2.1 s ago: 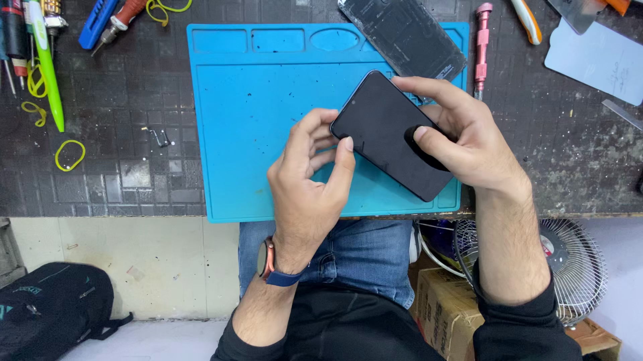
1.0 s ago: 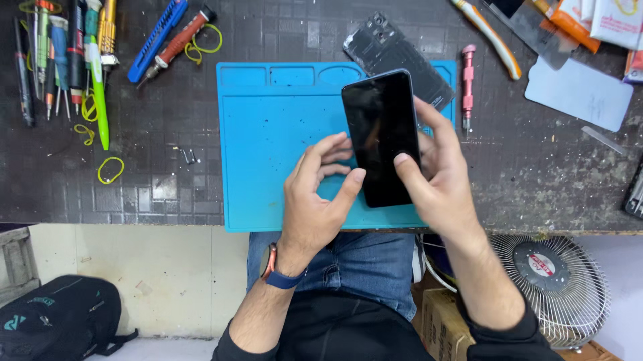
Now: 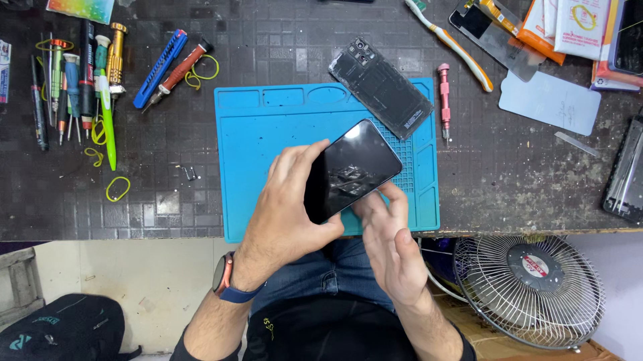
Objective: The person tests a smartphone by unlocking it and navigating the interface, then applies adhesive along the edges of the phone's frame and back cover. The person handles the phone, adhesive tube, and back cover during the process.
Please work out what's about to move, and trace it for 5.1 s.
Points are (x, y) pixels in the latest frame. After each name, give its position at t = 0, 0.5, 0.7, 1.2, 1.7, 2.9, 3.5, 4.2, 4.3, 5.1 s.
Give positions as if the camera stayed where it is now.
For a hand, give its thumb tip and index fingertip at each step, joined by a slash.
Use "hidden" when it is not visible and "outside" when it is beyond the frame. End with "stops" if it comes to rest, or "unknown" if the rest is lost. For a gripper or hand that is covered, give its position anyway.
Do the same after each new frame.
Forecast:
black smartphone: (349, 172) (343, 186) (342, 196) (336, 202) (337, 212) (350, 192) (350, 161) (365, 191) (365, 192) (349, 199)
left hand: (339, 216)/(325, 140) (319, 215)/(343, 153) (320, 225)/(342, 163) (320, 233)/(337, 171) (322, 242)/(338, 181) (327, 216)/(351, 161) (359, 205)/(344, 135) (379, 227)/(372, 177) (379, 230)/(373, 176) (354, 227)/(361, 163)
right hand: (405, 230)/(372, 174) (413, 213)/(434, 187) (405, 222)/(426, 200) (395, 226)/(419, 203) (393, 236)/(418, 212) (413, 215)/(429, 196) (398, 222)/(412, 200) (394, 253)/(384, 209) (390, 253)/(386, 210) (372, 263)/(385, 232)

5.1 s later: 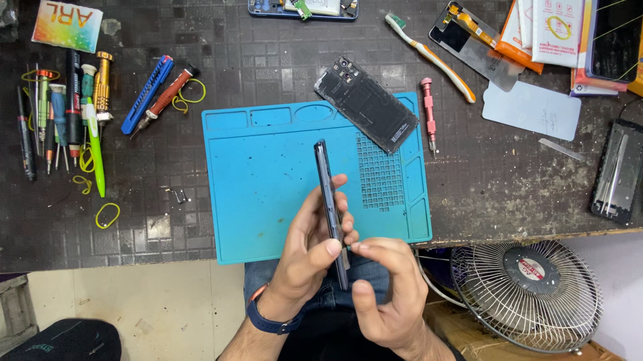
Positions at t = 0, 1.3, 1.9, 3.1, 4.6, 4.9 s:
black smartphone: (332, 215) (329, 209) (337, 213) (353, 218) (345, 215) (344, 209)
left hand: (335, 243)/(343, 178) (348, 246)/(321, 179) (343, 229)/(325, 190) (322, 229)/(333, 196) (323, 233)/(324, 193) (325, 228)/(324, 187)
right hand: (356, 277)/(368, 246) (347, 275)/(360, 250) (361, 258)/(374, 217) (400, 242)/(390, 218) (350, 262)/(382, 211) (351, 255)/(380, 206)

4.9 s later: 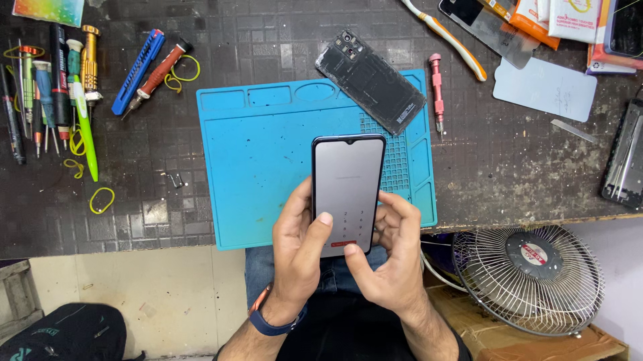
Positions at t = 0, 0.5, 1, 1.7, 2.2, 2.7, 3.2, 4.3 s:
black smartphone: (345, 197) (352, 200) (349, 191) (349, 174) stops
left hand: (325, 216)/(324, 173) (328, 226)/(330, 176) (335, 214)/(326, 165) (331, 206)/(325, 147) (333, 200)/(324, 144) (335, 200)/(325, 145) (339, 207)/(329, 148) (329, 196)/(324, 150)
right hand: (351, 244)/(382, 193) (360, 214)/(384, 197) (364, 217)/(382, 192) (349, 200)/(381, 174) (365, 197)/(377, 170) (361, 194)/(377, 173) (358, 184)/(372, 177) (361, 195)/(371, 168)

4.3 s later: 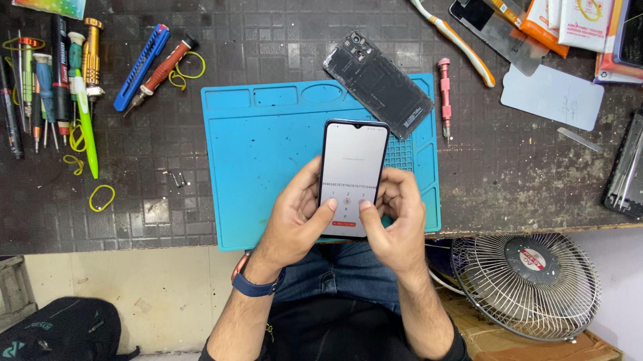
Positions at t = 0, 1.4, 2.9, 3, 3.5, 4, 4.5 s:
black smartphone: (352, 180) (345, 175) (338, 175) (335, 175) stops
left hand: (334, 201)/(330, 154) (331, 198)/(327, 150) (336, 208)/(321, 152) (338, 208)/(318, 151) (336, 211)/(314, 147) (338, 213)/(311, 145) (338, 212)/(316, 149)
right hand: (366, 200)/(377, 173) (366, 226)/(374, 161) (360, 230)/(374, 166) (358, 231)/(371, 167) stops

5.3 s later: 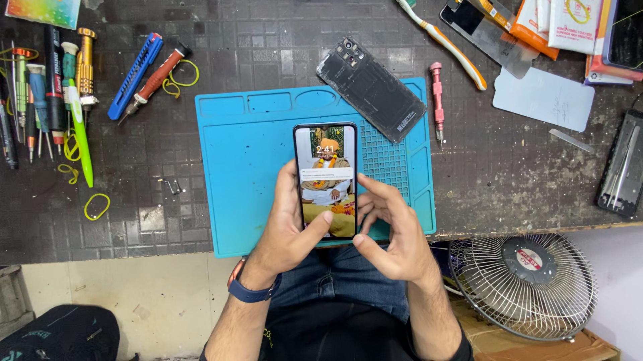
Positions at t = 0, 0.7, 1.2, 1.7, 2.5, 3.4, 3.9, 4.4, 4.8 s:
black smartphone: (327, 183) (329, 183) (310, 178) (275, 183) (323, 201) (321, 201) (319, 201) (321, 201) (325, 197)
left hand: (329, 214)/(311, 156) (363, 222)/(316, 155) (321, 222)/(299, 144) (268, 201)/(297, 145) (320, 225)/(339, 167) (331, 229)/(338, 167) (331, 229)/(335, 167) (333, 228)/(335, 170) (336, 224)/(340, 169)
right hand: (356, 236)/(361, 175) (375, 252)/(366, 192) (372, 237)/(368, 186) (370, 234)/(361, 193) (410, 231)/(415, 224) outside (19, 316)/outside outside (378, 234)/(383, 204)

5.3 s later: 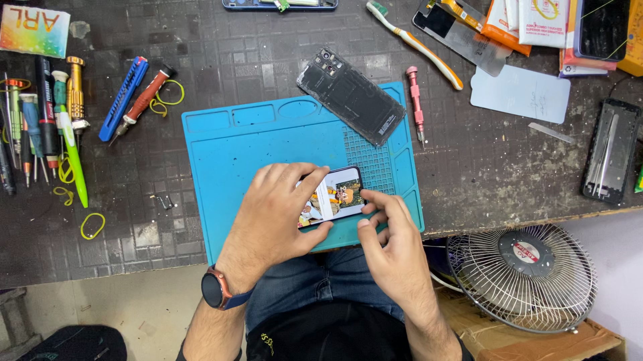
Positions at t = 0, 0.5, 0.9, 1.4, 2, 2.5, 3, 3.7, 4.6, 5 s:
blue and white adhesive tube: hidden hidden hidden (72, 258) (72, 254) (76, 253) (49, 263) (511, 170) (486, 174) (483, 172)
right hand: (363, 223)/(363, 194) (366, 218)/(366, 193) (372, 207)/(366, 193) (368, 216)/(383, 187) (110, 279)/(111, 262) (119, 269)/(120, 256) (48, 281)/(44, 281) (503, 145)/(492, 132) (466, 157)/(476, 154) (466, 151)/(463, 142)

